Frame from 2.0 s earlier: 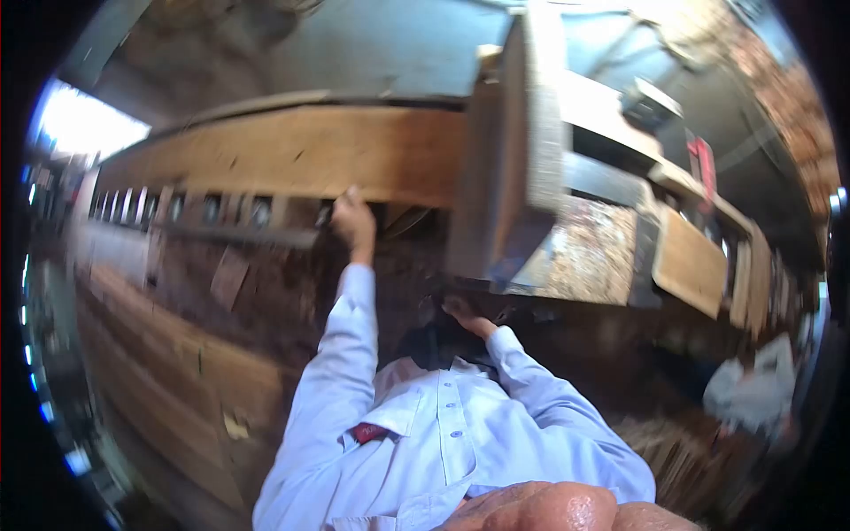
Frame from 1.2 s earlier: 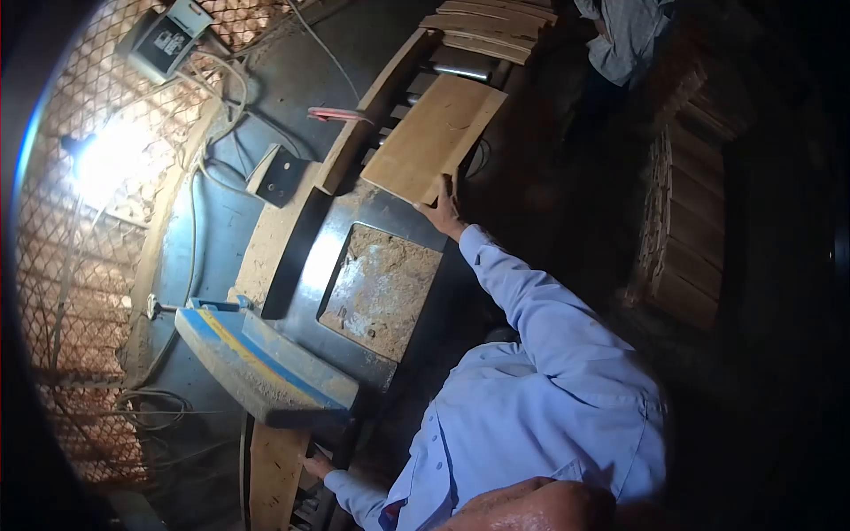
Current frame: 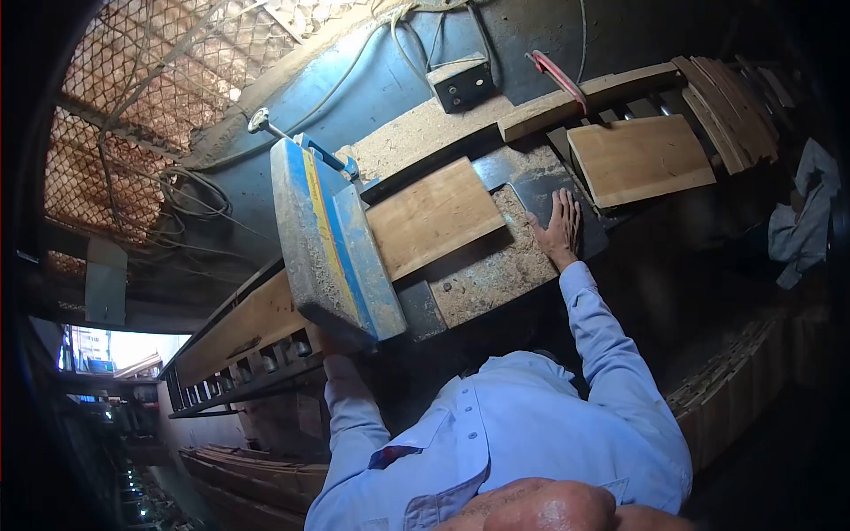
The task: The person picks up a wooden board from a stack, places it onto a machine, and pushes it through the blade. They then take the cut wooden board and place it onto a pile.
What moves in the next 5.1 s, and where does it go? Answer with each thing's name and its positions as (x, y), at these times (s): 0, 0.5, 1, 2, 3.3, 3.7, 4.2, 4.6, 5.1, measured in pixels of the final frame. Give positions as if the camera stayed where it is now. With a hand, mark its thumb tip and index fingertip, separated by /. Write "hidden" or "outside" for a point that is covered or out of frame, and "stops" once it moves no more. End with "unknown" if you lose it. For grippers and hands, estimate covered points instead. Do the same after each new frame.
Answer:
long wooden plank with dark knot: (276, 312) (278, 306) (284, 305) (273, 315) (278, 309) (266, 314) (255, 316) (255, 319) (289, 297)
short cut wooden board: hidden hidden hidden hidden (457, 204) (477, 229) (623, 163) (644, 154) (644, 154)
left hand: (327, 321)/(325, 315) (307, 319)/(309, 317) (322, 314)/(316, 311) (294, 327)/(298, 325) (297, 321)/(308, 323) (296, 321)/(302, 323) (296, 321)/(300, 323) (311, 327)/(302, 324) (331, 319)/(327, 317)
right hand: (531, 217)/(558, 191) (520, 213)/(553, 189) (524, 206)/(552, 187) (535, 198)/(561, 185) (451, 262)/(457, 240) (483, 262)/(481, 261) (647, 186)/(647, 182) (544, 225)/(560, 204) (541, 223)/(561, 201)

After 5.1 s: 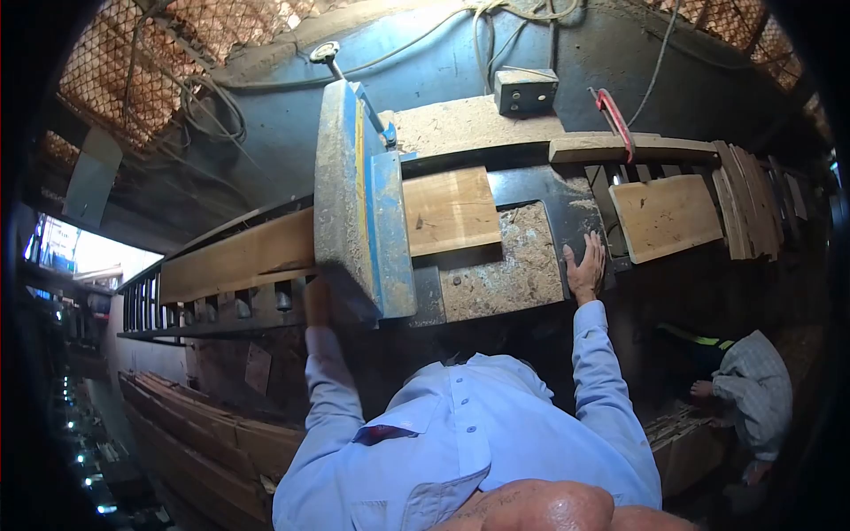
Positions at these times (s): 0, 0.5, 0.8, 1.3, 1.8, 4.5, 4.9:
long wooden plank with dark knot: (286, 246) (287, 244) (304, 240) (296, 241) (308, 242) (251, 255) (255, 256)
short cut board with dark knot: hidden hidden hidden hidden hidden (644, 221) (682, 217)
left hand: (324, 280)/(320, 277) (313, 268)/(309, 262) (340, 273)/(337, 268) (288, 269)/(296, 270) (287, 269)/(296, 272) (287, 269)/(297, 270) (282, 269)/(289, 269)
right hand: (567, 248)/(590, 234) (561, 249)/(588, 231) (557, 233)/(586, 220) (554, 227)/(582, 216) (555, 227)/(583, 216) (656, 258)/(660, 249) (566, 248)/(586, 233)

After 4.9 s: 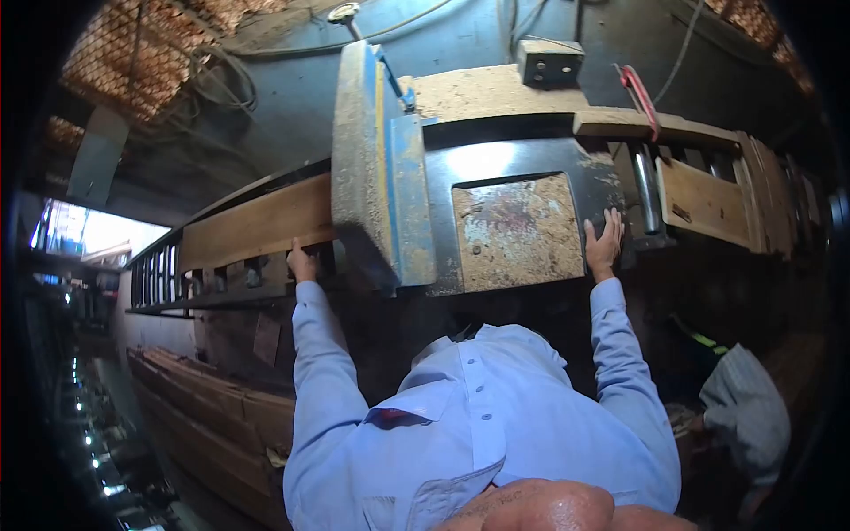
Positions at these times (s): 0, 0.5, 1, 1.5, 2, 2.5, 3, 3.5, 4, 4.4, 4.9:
long wooden plank with dark knot: (266, 223) (320, 207) (428, 184) (344, 200) (344, 200) (344, 200) (431, 181) (342, 199) (347, 198) stops
thin wood splinter: hidden (475, 196) (475, 196) (552, 179) (449, 320) hidden hidden hidden hidden hidden hidden
left hand: (294, 236)/(301, 236) (338, 248)/(338, 250) (324, 246)/(313, 236) (321, 263)/(326, 259) (414, 336)/(419, 325) (326, 317)/(323, 320) (291, 235)/(306, 246) (313, 236)/(314, 244) (301, 237)/(306, 241) stops
right hand: (590, 222)/(610, 208) (582, 216)/(606, 201) (576, 203)/(598, 190) (577, 198)/(587, 196) (457, 304)/(456, 297) (559, 226)/(565, 218) (579, 202)/(610, 194) (575, 191)/(603, 184) stops

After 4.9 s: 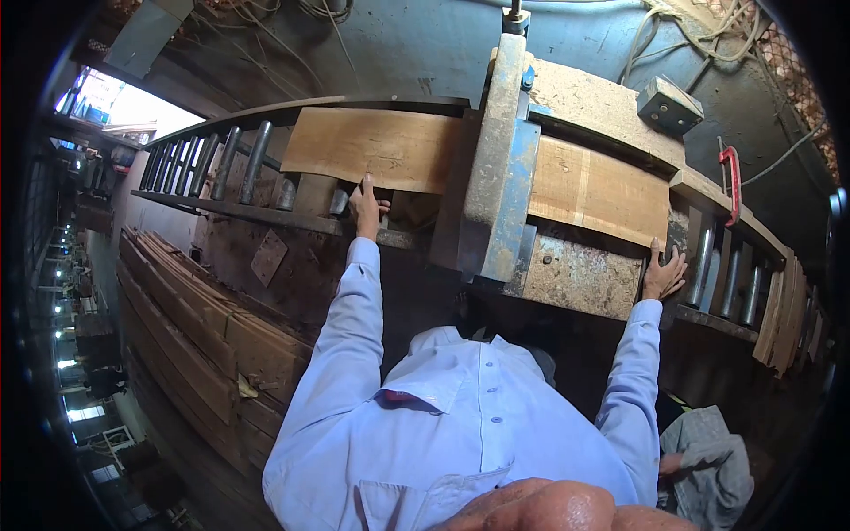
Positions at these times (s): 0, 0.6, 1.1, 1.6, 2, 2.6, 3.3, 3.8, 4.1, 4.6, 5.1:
long wooden plank with dark knot: (445, 157) (380, 145) (374, 147) (372, 147) (531, 182) (524, 180) (594, 205) (601, 205) (598, 207) (602, 206) (606, 208)
short cut board with pale stripe: hidden (612, 201) (624, 249) (715, 296) (737, 311) stops
left hand: (369, 176)/(375, 182) (368, 176)/(374, 183) (369, 176)/(374, 185) (362, 173)/(360, 179) (413, 207)/(404, 201) (386, 188)/(386, 180) (400, 210)/(401, 201) (401, 210)/(402, 201) (347, 222)/(350, 210) (391, 338)/(388, 339) (421, 321)/(418, 320)
right hand: (655, 242)/(677, 246) (611, 243)/(604, 239) (600, 269)/(595, 268) (710, 322)/(713, 316) (642, 266)/(657, 259) (633, 256)/(659, 248) (660, 257)/(680, 263) stops

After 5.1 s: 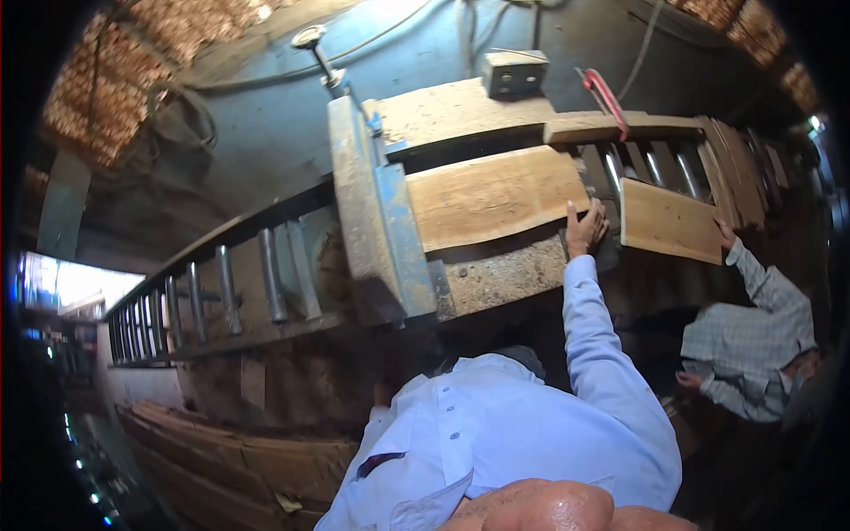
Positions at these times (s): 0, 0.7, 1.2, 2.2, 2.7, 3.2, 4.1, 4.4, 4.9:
long wooden plank with dark knot: (489, 199) (483, 200) (446, 211) (588, 218) (672, 201) hidden hidden hidden hidden
left hand: (394, 377)/(393, 377) (404, 377)/(402, 374) (404, 383)/(402, 384) (434, 359)/(429, 359) (443, 392)/(440, 393) (424, 435)/(428, 434) (409, 496)/(416, 493) (371, 515)/(377, 512) outside/(291, 528)
right hand: (570, 205)/(595, 198) (567, 205)/(582, 197) (525, 222)/(546, 210) (628, 230)/(623, 230) (577, 279)/(559, 283) (500, 360)/(499, 355) (389, 396)/(393, 388) (347, 413)/(352, 410) (334, 408)/(337, 405)

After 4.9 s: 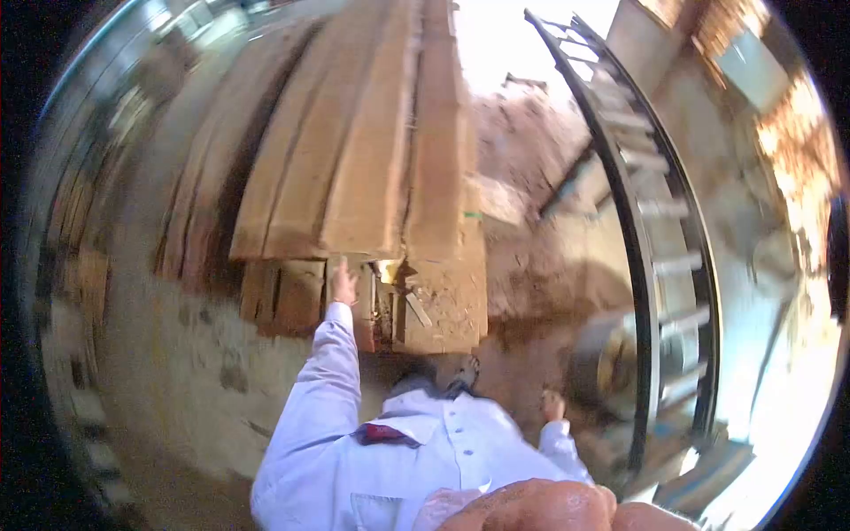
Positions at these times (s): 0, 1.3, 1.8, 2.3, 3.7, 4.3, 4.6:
long plain wooden plank: (372, 139) (388, 142) (393, 167) (396, 162) (457, 263) (460, 249) (454, 258)
left hand: (341, 258)/(345, 258) (371, 261)/(373, 258) (377, 336)/(384, 338) (377, 311)/(371, 312) (429, 421)/(416, 420) (369, 393)/(359, 390) (352, 390)/(345, 387)
right hand: (543, 395)/(542, 395) (497, 409)/(499, 409) (424, 303)/(432, 306) (427, 317)/(431, 314) (476, 427)/(491, 427) (399, 420)/(413, 419) (384, 422)/(394, 422)

